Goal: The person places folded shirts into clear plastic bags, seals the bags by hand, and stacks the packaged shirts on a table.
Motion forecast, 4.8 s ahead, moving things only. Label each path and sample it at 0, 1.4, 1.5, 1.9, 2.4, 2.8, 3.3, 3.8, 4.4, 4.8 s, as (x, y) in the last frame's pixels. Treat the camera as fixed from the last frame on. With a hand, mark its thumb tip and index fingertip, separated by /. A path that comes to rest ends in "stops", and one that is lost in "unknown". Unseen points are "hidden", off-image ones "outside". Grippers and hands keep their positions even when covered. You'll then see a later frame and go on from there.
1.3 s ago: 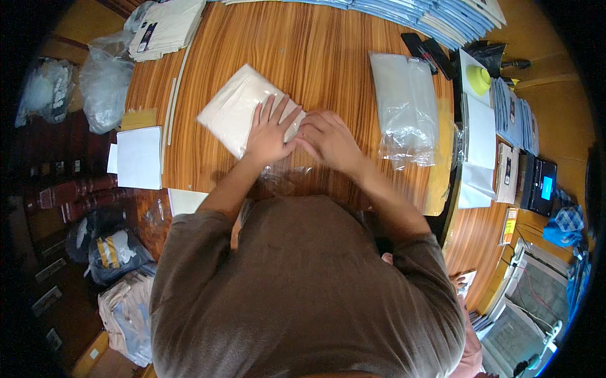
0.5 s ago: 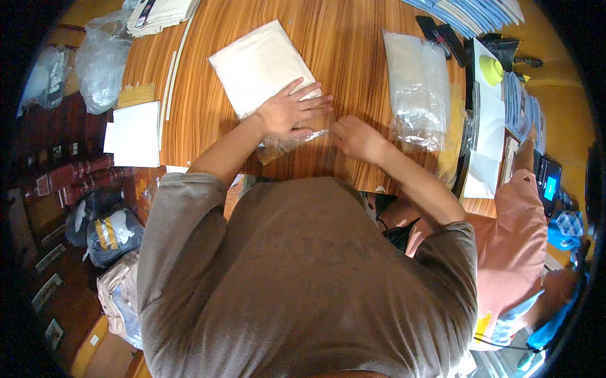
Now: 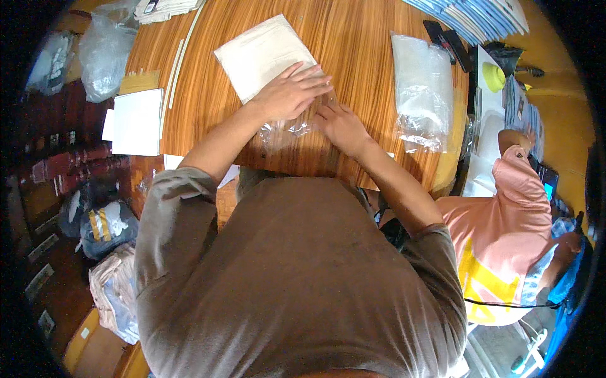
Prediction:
cream folded shirt in clear bag: (267, 61) (269, 64) (270, 63) (273, 65) (265, 95) (274, 67) (271, 82) (268, 72) stops
left hand: (310, 101)/(329, 89) (310, 115)/(329, 98) (311, 116)/(331, 98) (307, 122)/(325, 106) (276, 158)/(281, 144) (273, 146)/(278, 120) (251, 164)/(253, 157) (228, 91)/(228, 94) (234, 87)/(232, 92) (270, 87)/(259, 66)
right hand: (324, 129)/(323, 122) (280, 158)/(281, 151) (279, 163)/(278, 157) (321, 140)/(296, 113) (333, 150)/(325, 127) (332, 147)/(328, 136) (324, 134)/(327, 130) (309, 68)/(312, 71) (313, 66)/(315, 75) (308, 63)/(314, 71)

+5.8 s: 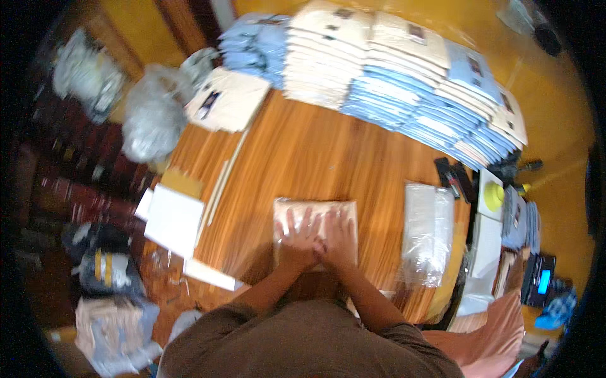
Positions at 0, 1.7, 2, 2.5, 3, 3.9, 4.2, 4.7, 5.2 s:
cream folded shirt in clear bag: (315, 232) (336, 286) (459, 260) (529, 143) (508, 105) (497, 91) stops
cream folded shirt with navy tag: (225, 98) (225, 98) (225, 98) (225, 98) (225, 98) (225, 98) (229, 101) (243, 113) (294, 234)
left hand: (320, 237)/(315, 214) (292, 261)/(313, 249) (340, 204)/(352, 211) (350, 220)/(349, 193) (348, 223)/(348, 196) (297, 192)/(304, 188) (251, 158)/(263, 158) (247, 131)/(259, 116) (273, 232)/(275, 213)
right hand: (313, 238)/(328, 212) (362, 279)/(361, 256) (442, 259)/(442, 255) (539, 170)/(536, 167) (519, 120)/(516, 132) (299, 150)/(297, 152) (261, 101)/(265, 104) (270, 119)/(280, 114) (338, 241)/(347, 233)

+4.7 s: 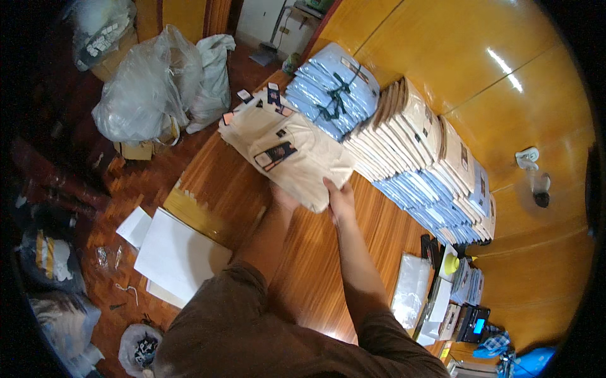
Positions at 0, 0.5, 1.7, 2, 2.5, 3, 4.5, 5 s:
cream folded shirt with navy tag: (299, 161) (325, 293) (324, 294) (323, 304) (325, 312) (324, 308) (325, 308) (329, 311)
left hand: (282, 171)/(300, 162) (297, 286)/(296, 266) (291, 285)/(288, 266) (285, 316)/(286, 309) (269, 326)/(280, 317) (267, 325)/(272, 320) (277, 322)/(274, 317) (274, 330)/(277, 320)
right hand: (327, 181)/(331, 176) (349, 298)/(355, 292) (345, 291)/(354, 283) (350, 301)/(365, 293) (317, 352)/(329, 342) (319, 348)/(325, 345) (326, 340)/(325, 338) (323, 350)/(331, 342)

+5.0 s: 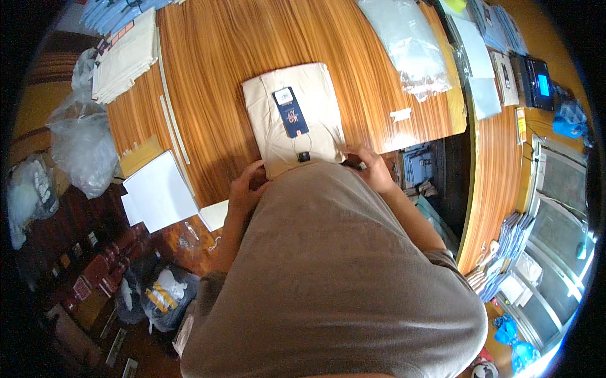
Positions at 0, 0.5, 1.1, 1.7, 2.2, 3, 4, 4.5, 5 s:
cream folded shirt with navy tag: (294, 117) (298, 107) stops
clear plastic bag: (405, 43) (405, 43) (405, 43) (409, 46) (469, 115) (298, 58) (256, 23) (260, 30) (279, 26)
left hand: (272, 180)/(266, 167) (279, 166)/(279, 160) (280, 160)/(265, 170) (412, 94)/(425, 80) (451, 138)/(452, 131) (255, 52)/(266, 53) (225, 55)/(228, 57) (253, 75)/(247, 74) (256, 74)/(253, 71)
right hand: (346, 166)/(347, 151) (348, 150)/(351, 148) (360, 129)/(358, 129) (437, 95)/(434, 106) (502, 96)/(491, 107) (364, 60)/(368, 65) (296, 25)/(294, 29) (315, 47)/(316, 46) (323, 58)/(327, 58)

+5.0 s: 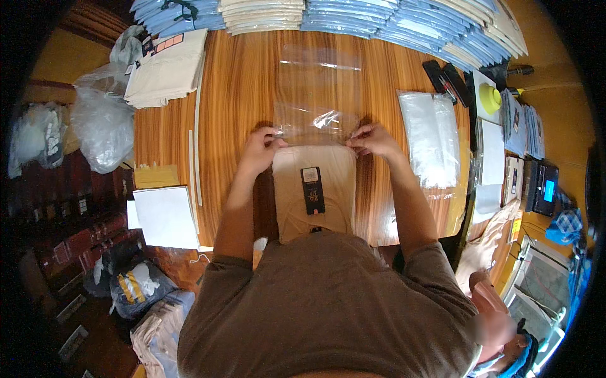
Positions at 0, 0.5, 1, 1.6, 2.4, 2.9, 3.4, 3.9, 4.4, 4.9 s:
cream folded shirt with navy tag: (314, 192) (314, 192) (314, 192) (314, 192) (314, 192) (314, 192) (305, 190) (293, 168) (292, 183) (321, 268)
clear plastic bag: (317, 96) (315, 101) (319, 101) (310, 113) (305, 129) (304, 139) (302, 182) (293, 165) (297, 182) (334, 252)
left hand: (283, 140)/(280, 135) (274, 150)/(275, 152) (271, 148)/(275, 150) (266, 159)/(270, 160) (276, 188)/(268, 176) (273, 197)/(272, 193) (294, 236)/(292, 229) (336, 211)/(336, 201) (307, 230)/(308, 208) (288, 247)/(295, 235)
right hand: (348, 141)/(352, 140) (350, 149)/(351, 150) (349, 169)/(351, 167) (346, 154)/(357, 167) (344, 190)/(355, 177) (351, 192)/(354, 186) (352, 228)/(352, 226) (316, 181)/(316, 185) (321, 198)/(319, 210) (349, 251)/(374, 223)

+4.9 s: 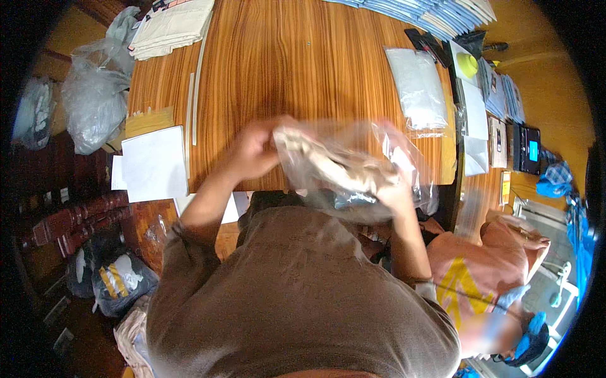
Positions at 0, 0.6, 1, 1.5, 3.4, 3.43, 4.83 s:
cream folded shirt with navy tag: (336, 165) (292, 121) (303, 98) (302, 96) (308, 92) (308, 93) (308, 108)
clear plastic bag: (343, 168) (303, 123) (309, 110) (307, 109) (313, 103) (313, 104) (312, 122)
left hand: (296, 153)/(305, 135) (329, 142)/(323, 115) (322, 136)/(330, 115) (343, 143)/(356, 125) (347, 143)/(364, 127) (347, 142)/(364, 127) (303, 189)/(312, 174)
right hand: (357, 171)/(379, 139) (364, 157)/(364, 155) (354, 143)/(351, 132) (368, 141)/(364, 136) (336, 180)/(333, 174) (336, 182)/(334, 175) (365, 167)/(364, 155)

